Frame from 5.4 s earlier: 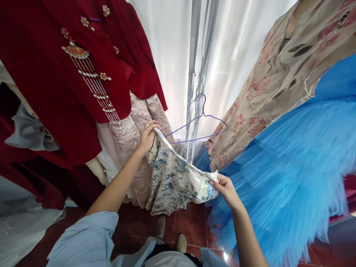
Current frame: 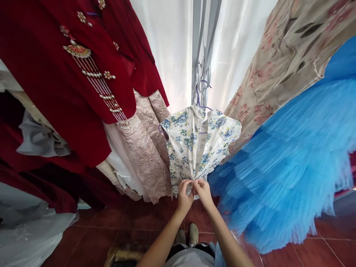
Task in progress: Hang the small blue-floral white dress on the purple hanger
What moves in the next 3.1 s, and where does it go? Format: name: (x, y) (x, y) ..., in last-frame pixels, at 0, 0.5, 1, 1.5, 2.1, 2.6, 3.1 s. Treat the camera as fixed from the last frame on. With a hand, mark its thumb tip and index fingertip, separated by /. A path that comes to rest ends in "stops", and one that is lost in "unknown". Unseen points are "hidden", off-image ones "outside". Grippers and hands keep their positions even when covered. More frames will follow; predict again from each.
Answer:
white dress with blue floral print: (196, 147) (196, 148) (196, 153) (199, 147) (211, 143) (200, 139) (187, 142)
left hand: (191, 186)/(191, 183) (190, 189)/(189, 191) (195, 187)/(193, 191) (203, 189)/(201, 189) (207, 120)/(209, 117) (211, 107)/(211, 110) (150, 101)/(153, 109)
right hand: (193, 181)/(194, 187) (189, 185)/(189, 191) (201, 132)/(201, 136) (208, 113)/(207, 118) (209, 116)/(210, 124) (203, 137)/(205, 142) (193, 165)/(193, 169)

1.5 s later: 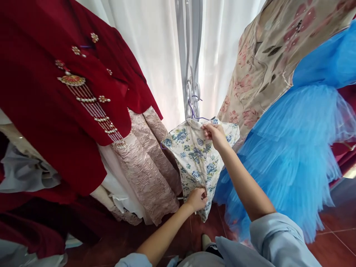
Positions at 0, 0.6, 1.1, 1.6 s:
white dress with blue floral print: (198, 157) (210, 153) (198, 150) (186, 153)
left hand: (208, 200)/(206, 200) (203, 131)/(204, 128) (204, 119)/(205, 121) (146, 119)/(149, 125)
right hand: (203, 124)/(202, 129) (204, 127)/(206, 134) (200, 147)/(203, 152) (195, 175)/(195, 180)

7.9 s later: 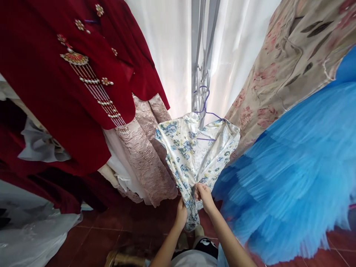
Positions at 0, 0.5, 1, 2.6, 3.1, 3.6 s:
white dress with blue floral print: (195, 157) (194, 153) (199, 154) (194, 147) (187, 159) (174, 203)
left hand: (188, 199)/(189, 198) (191, 194)/(191, 195) (205, 201)/(203, 204) (174, 99)/(178, 106) (158, 128)/(158, 133) (197, 180)/(197, 178)
right hand: (195, 184)/(195, 191) (190, 191)/(190, 198) (206, 126)/(205, 133) (196, 165)/(196, 167) (189, 163)/(197, 147) (189, 183)/(187, 184)

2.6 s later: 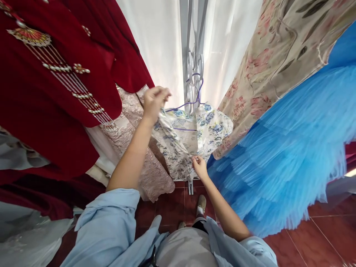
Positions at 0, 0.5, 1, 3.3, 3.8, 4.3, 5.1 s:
white dress with blue floral print: (189, 141) (183, 153) (173, 198) (197, 139) (201, 143) (202, 145) (208, 152)
left hand: (165, 90)/(170, 98) (150, 123)/(151, 128) (194, 174)/(194, 172) (174, 116)/(166, 118) (174, 119)/(171, 119) (155, 119)/(165, 120) unknown
right hand: (193, 159)/(192, 160) (185, 157)/(193, 141) (186, 177)/(185, 179) (220, 118)/(217, 120) unknown

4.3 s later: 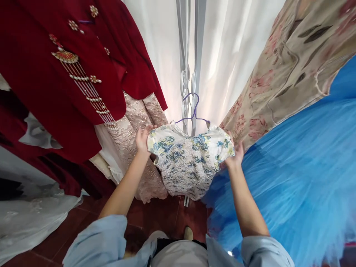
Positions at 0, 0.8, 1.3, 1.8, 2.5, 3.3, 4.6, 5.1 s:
white dress with blue floral print: (188, 157) (177, 167) (191, 153) (183, 161) (176, 160) (183, 159) (184, 159) (180, 156)
purple wire hanger: (193, 121) hidden hidden (178, 119) stops
right hand: (237, 137)/(228, 132) (125, 205)/(111, 199) (150, 152)/(139, 144) (186, 182)/(191, 178) (174, 187)/(177, 195) (179, 187)/(181, 189) (184, 184)/(185, 191) (187, 174)/(189, 174)

